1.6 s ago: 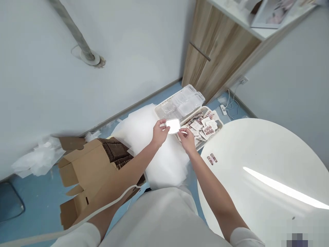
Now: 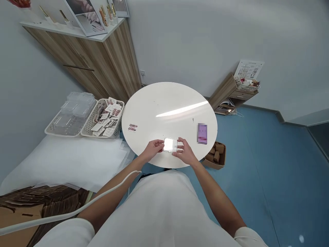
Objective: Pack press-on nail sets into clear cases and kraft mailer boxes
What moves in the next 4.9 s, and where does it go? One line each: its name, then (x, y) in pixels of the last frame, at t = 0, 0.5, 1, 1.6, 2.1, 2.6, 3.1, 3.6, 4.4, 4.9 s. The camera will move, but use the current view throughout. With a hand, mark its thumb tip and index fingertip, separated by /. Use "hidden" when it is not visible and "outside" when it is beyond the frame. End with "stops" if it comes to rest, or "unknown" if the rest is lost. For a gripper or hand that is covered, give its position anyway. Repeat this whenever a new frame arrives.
clear plastic hinged case: (170, 145) (177, 145) (174, 142) (177, 143) (178, 146) (182, 145) (179, 142) (172, 144) (171, 140) (171, 140)
left hand: (166, 145)/(165, 143) (174, 140)/(173, 140) (173, 143)/(171, 141) (173, 148)/(171, 141) (178, 154)/(176, 139) (183, 155)/(180, 140) (176, 153)/(174, 147) (172, 151)/(168, 146) (167, 150)/(169, 145) (146, 147)/(147, 142)
right hand: (173, 154)/(176, 142) (182, 151)/(178, 139) (182, 143)/(182, 141) (184, 143)/(184, 138) (184, 156)/(183, 139) (187, 150)/(186, 139) (186, 137)/(182, 142) (179, 148)/(178, 143) (174, 146)/(175, 142) (170, 146)/(175, 138)

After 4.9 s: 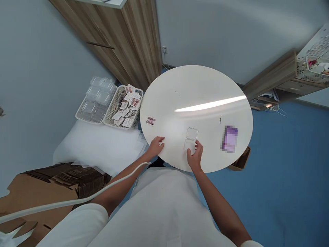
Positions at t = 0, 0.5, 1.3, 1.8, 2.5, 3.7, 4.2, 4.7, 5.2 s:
clear plastic hinged case: (191, 140) (192, 140) (192, 140) (192, 140) (192, 140) (189, 144) (182, 151) (183, 155) (182, 160)
press-on nail set card: (151, 121) (151, 121) (151, 123) (169, 138) (191, 146) (188, 150) (179, 158) (181, 162) (181, 163)
left hand: (163, 144)/(165, 139) (147, 126)/(149, 115) (148, 127)/(151, 118) (165, 143)/(168, 131) (187, 151)/(189, 140) (184, 151)/(184, 147) (173, 156)/(173, 149) (174, 161)/(176, 156) (174, 161)/(177, 156)
right hand: (190, 150)/(196, 141) (154, 129)/(157, 120) (153, 129)/(156, 120) (171, 146)/(175, 133) (193, 153)/(195, 141) (190, 153)/(194, 145) (190, 159)/(189, 154) (192, 155)/(191, 150) (192, 161)/(192, 155)

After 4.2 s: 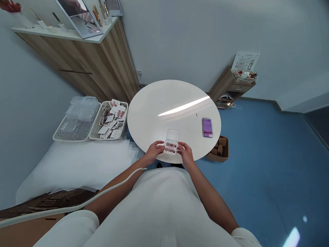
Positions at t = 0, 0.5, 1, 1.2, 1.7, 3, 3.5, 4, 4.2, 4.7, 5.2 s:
clear plastic hinged case: (172, 142) (173, 144) (174, 147) (172, 148) (173, 149) (174, 140) (143, 133) (138, 127) (137, 125) stops
press-on nail set card: (171, 148) (173, 149) (173, 150) (172, 149) (173, 149) (174, 141) (143, 133) (138, 128) (138, 126) stops
left hand: (165, 147)/(164, 144) (167, 150)/(167, 147) (167, 150)/(169, 147) (166, 149)/(168, 147) (169, 154)/(169, 149) (173, 147)/(169, 139) (141, 138)/(137, 133) (136, 133)/(132, 127) (136, 132)/(132, 125) (137, 134)/(132, 126) (135, 143)/(133, 138)
right hand: (179, 145)/(178, 143) (180, 141)/(178, 139) (181, 144)/(180, 142) (180, 146)/(179, 143) (181, 145)/(179, 141) (179, 144)/(181, 140) (146, 138)/(149, 133) (140, 133)/(143, 127) (140, 132)/(143, 125) (140, 133)/(143, 124) (145, 145)/(145, 134)

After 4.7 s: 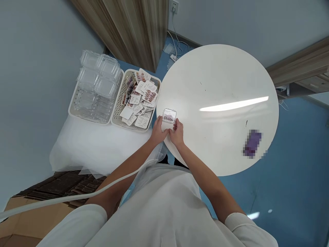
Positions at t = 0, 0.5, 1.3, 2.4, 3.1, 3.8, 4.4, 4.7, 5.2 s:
white foam wrapping sheet: hidden hidden (104, 165) (96, 150) (95, 162) (149, 150) (212, 139) (210, 135) (206, 134)
left hand: (167, 129)/(163, 116) (165, 143)/(162, 133) (129, 176)/(114, 164) (127, 153)/(118, 144) (120, 161)/(106, 156) (161, 163)/(144, 149) (201, 151)/(193, 137) (200, 149)/(191, 138) (206, 154)/(206, 143)
right hand: (171, 129)/(177, 118) (176, 149)/(179, 136) (148, 162)/(143, 152) (115, 140)/(115, 134) (113, 150)/(99, 148) (197, 170)/(187, 160) (227, 146)/(231, 136) (224, 146)/(235, 136) (215, 151)/(221, 139)

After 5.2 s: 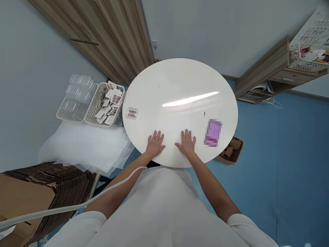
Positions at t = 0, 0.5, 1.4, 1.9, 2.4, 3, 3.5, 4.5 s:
clear plastic hinged case: (132, 113) (132, 113) (133, 114) (155, 131) (169, 141) stops
press-on nail set card: (132, 113) (132, 113) (133, 114) (155, 131) (169, 141) stops
left hand: (165, 146)/(165, 136) (160, 142)/(159, 132) (128, 119)/(129, 113) (148, 137)/(151, 128) (162, 149)/(165, 139) (157, 156)/(162, 144) (152, 152)/(157, 150) (156, 136)/(158, 136)
right hand: (176, 143)/(183, 132) (176, 139)/(185, 129) (132, 124)/(136, 115) (159, 140)/(158, 133) (174, 152)/(171, 143) (168, 162)/(167, 156) (168, 155)/(168, 154) (181, 145)/(180, 143)

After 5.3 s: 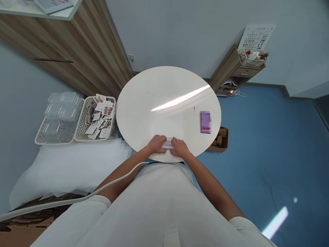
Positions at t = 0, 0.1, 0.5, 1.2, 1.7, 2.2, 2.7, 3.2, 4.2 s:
white foam wrapping sheet: (169, 136) (168, 139) (167, 138) (166, 139) (167, 140) (167, 145) (165, 138) (166, 139) (165, 141)
left hand: (165, 150)/(166, 143) (164, 154)/(165, 148) (164, 147)/(163, 146) (157, 142)/(156, 143) (162, 148)/(164, 140) (163, 151)/(164, 147) (155, 137)/(153, 141) (162, 146)/(165, 136) (153, 140)/(151, 143)
right hand: (172, 150)/(171, 144) (171, 154)/(171, 149) (171, 146)/(170, 144) (175, 139)/(174, 138) (171, 148)/(170, 141) (169, 151)/(168, 147) (174, 136)/(174, 137) (169, 146)/(168, 138) (177, 139)/(177, 140)

